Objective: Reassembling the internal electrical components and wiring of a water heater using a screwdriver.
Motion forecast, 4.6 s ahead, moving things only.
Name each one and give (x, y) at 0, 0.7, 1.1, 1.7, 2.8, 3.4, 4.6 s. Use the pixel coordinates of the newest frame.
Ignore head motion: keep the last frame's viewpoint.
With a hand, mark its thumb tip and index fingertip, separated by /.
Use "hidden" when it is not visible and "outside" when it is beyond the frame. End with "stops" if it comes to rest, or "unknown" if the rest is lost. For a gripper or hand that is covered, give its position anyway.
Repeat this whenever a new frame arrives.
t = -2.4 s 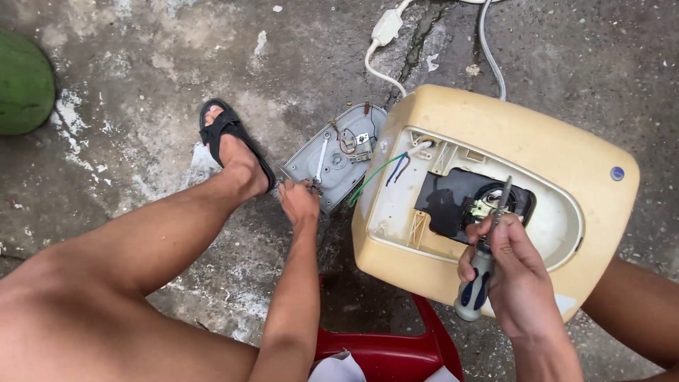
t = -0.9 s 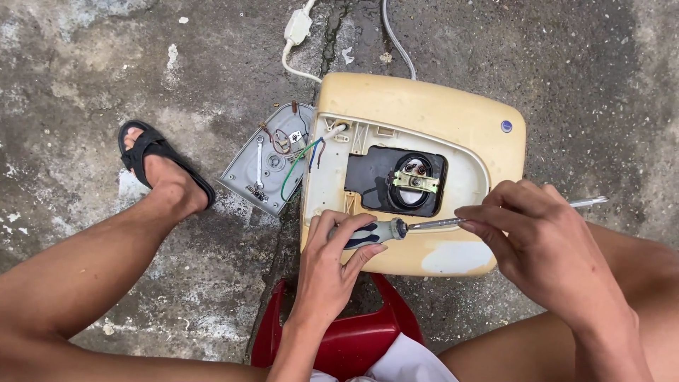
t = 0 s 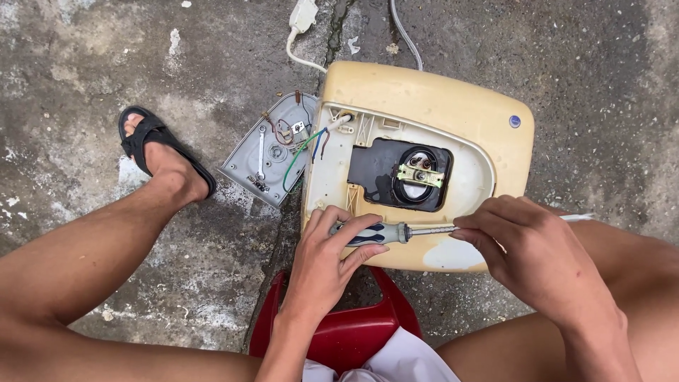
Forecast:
screwdriver with grey and blue handle: (426, 230) (428, 228) (450, 220) (446, 178) (490, 211) (534, 270) (427, 208)
metal thermostat bracket with wires: (296, 133) (296, 133) (296, 133) (296, 133) (254, 98) (356, 170) (367, 184)
left hand: (381, 250)/(378, 218) (389, 249)/(387, 218) (409, 245)/(402, 206) (279, 131)/(262, 145) (244, 91)/(247, 100) (395, 110)/(384, 122) (413, 144)/(407, 141)
right hand: (460, 233)/(460, 226) (479, 243)/(474, 222) (443, 221)/(414, 216) (450, 172)/(430, 177) (502, 201)/(475, 214) (599, 190)/(557, 234) (371, 213)/(388, 208)

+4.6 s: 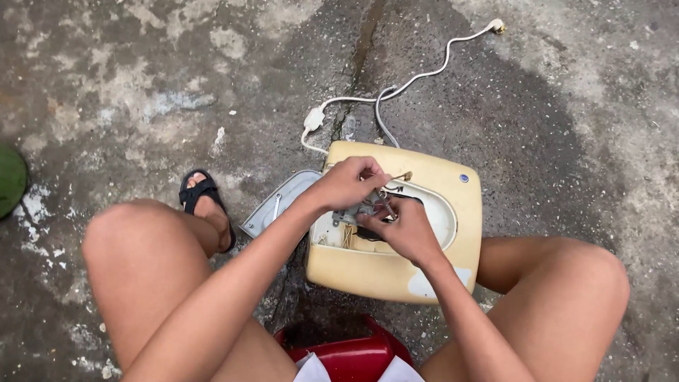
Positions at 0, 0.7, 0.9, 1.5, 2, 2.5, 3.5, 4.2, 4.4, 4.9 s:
screwdriver with grey and blue handle: (398, 219) (390, 212) (388, 214) (388, 213) (386, 219) (386, 219) (426, 196) (425, 197) (422, 201) (423, 192)
metal thermostat bracket with wires: (358, 208) (361, 209) (361, 210) stops
left hand: (385, 178)/(383, 179) (335, 206)/(329, 202) (335, 210)/(332, 210) (337, 224)/(351, 215) (341, 222)/(354, 209) (343, 225)/(354, 210) (349, 226)/(354, 213) (354, 217)/(352, 218) stops
right hand: (359, 221)/(372, 222) (374, 218)/(378, 226) (372, 215)/(377, 225) (371, 218)/(379, 220) (372, 217)/(381, 221) (371, 217)/(379, 222) (412, 199)/(406, 195) (405, 206)/(405, 206) stops

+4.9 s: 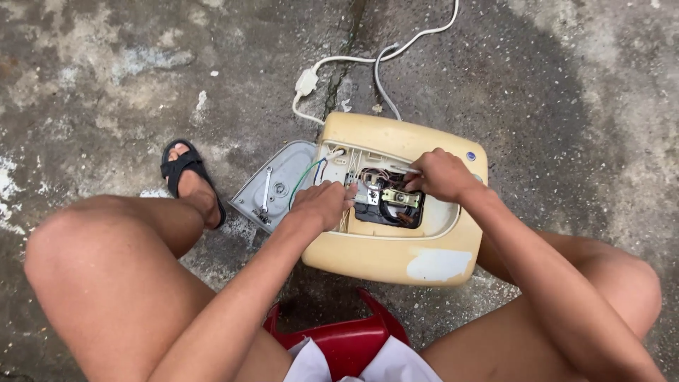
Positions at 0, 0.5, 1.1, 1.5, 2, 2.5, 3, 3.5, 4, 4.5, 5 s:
screwdriver with grey and blue handle: (426, 173) (415, 171) (416, 172) (418, 165) (419, 161) (417, 164) (417, 201) (440, 190) (496, 212) (449, 195) (405, 183)
cream-yellow water heater: (396, 198) (396, 198) (396, 198) (396, 198) (396, 198) (396, 198) (396, 198) (396, 198) (401, 202) (361, 201) (340, 193)
left hand: (351, 201)/(349, 200) (351, 203)/(350, 203) (349, 202)/(346, 204) (350, 206)/(347, 211) (352, 204)/(345, 214) (353, 207)/(344, 217) (354, 202)/(351, 206) (350, 197)/(340, 197) (329, 202)/(298, 203) (269, 198)/(256, 203) (247, 193)/(245, 195)
right hand: (407, 184)/(409, 183) (397, 177)/(399, 178) (398, 178)/(403, 180) (402, 181)/(400, 180) (404, 179)/(401, 180) (406, 184)/(404, 184) (398, 197)/(402, 189) (406, 189)/(424, 183) (456, 184)/(482, 216) (408, 196)/(446, 220) (368, 188)/(406, 209)

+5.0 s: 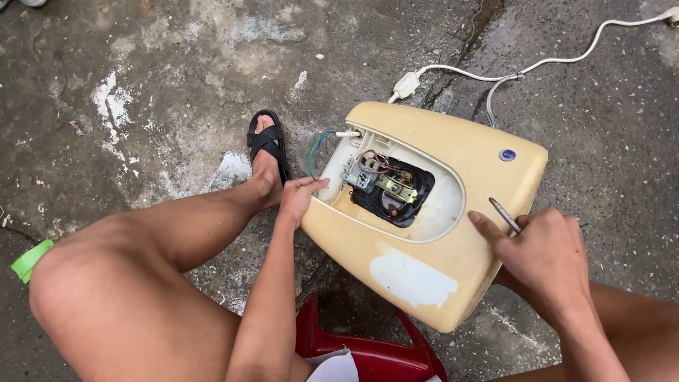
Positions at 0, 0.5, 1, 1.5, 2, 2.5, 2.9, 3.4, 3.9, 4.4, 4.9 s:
screwdriver with grey and blue handle: (520, 230) (478, 208) (453, 194) (526, 232) (574, 285) (601, 308) (590, 267) (585, 266) (583, 256) (578, 257) (571, 254)
cream-yellow water heater: (422, 210) (407, 200) (403, 196) (421, 208) (439, 222) (477, 236) stops
left hand: (328, 182)/(324, 183) (310, 172)/(305, 172) (305, 168)/(306, 172) (331, 184)/(324, 182) (358, 205)/(342, 197) (408, 230)/(392, 215) (360, 194)/(342, 191) (283, 171)/(296, 165) (308, 161)/(308, 168) (313, 196)/(312, 183) (333, 218)/(327, 225)
right hand: (472, 221)/(512, 259) (427, 187)/(472, 227) (399, 176)/(455, 208) (476, 214)/(505, 259) (523, 256)/(564, 296) (572, 271)/(582, 285) (589, 257)/(574, 280) (578, 259)/(578, 280) (579, 239)/(582, 270) (564, 237)/(574, 274) (555, 234)/(566, 279)

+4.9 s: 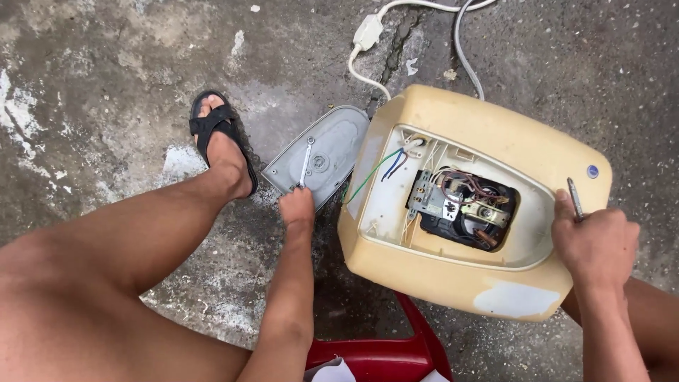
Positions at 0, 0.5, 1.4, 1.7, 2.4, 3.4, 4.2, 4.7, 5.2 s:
screwdriver with grey and blue handle: (580, 216) (579, 219) (583, 229) (579, 233) (649, 308) outside outside (672, 292) (627, 326)
small metal screw: hidden hidden hidden (293, 172) (516, 223) (606, 233) (596, 234) (599, 241) (583, 218)
left hand: (309, 202)/(303, 211) (277, 189)/(271, 186) (306, 201)/(302, 198) (218, 124)/(211, 117) (508, 215)/(511, 227) (591, 234)/(598, 233) (597, 237)/(592, 234) (627, 267)/(590, 226) (599, 231)/(583, 200)
right hand: (561, 196)/(575, 245) (553, 193)/(576, 237) (546, 190)/(582, 236) (548, 190)/(581, 226) (574, 311)/(568, 250) outside/(639, 245) (605, 257)/(605, 237) (583, 248)/(596, 232) outside/(609, 255)

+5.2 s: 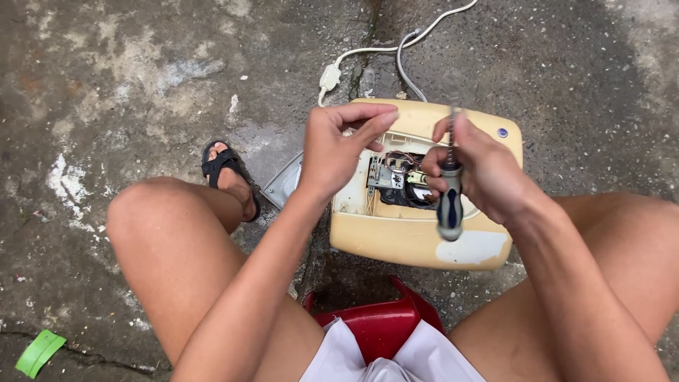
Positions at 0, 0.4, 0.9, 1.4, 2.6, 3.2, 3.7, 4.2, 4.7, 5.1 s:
screwdriver with grey and blue handle: (451, 175) (452, 152) (450, 157) (453, 168) (428, 154) (441, 160) (438, 155) (450, 147) (437, 137) (430, 127)
small metal screw: (396, 114) (398, 121) (393, 131) (389, 138) (391, 105) (391, 136) (381, 140) (382, 150) (372, 153) (368, 153)
left hand: (399, 115)/(397, 106) (392, 122)/(400, 120) (391, 123)/(398, 127) (392, 132)/(396, 136) (403, 127)/(372, 109) (380, 175)/(366, 171) (375, 172)/(369, 170) stops
right hand: (461, 110)/(431, 138) (434, 137)/(434, 155) (430, 146)/(430, 159) (428, 151)/(427, 162) (417, 135)/(412, 155) (426, 147)/(427, 159) (414, 146)/(418, 156) (408, 141)/(418, 143) (404, 141)/(411, 148) (399, 137)/(408, 145)

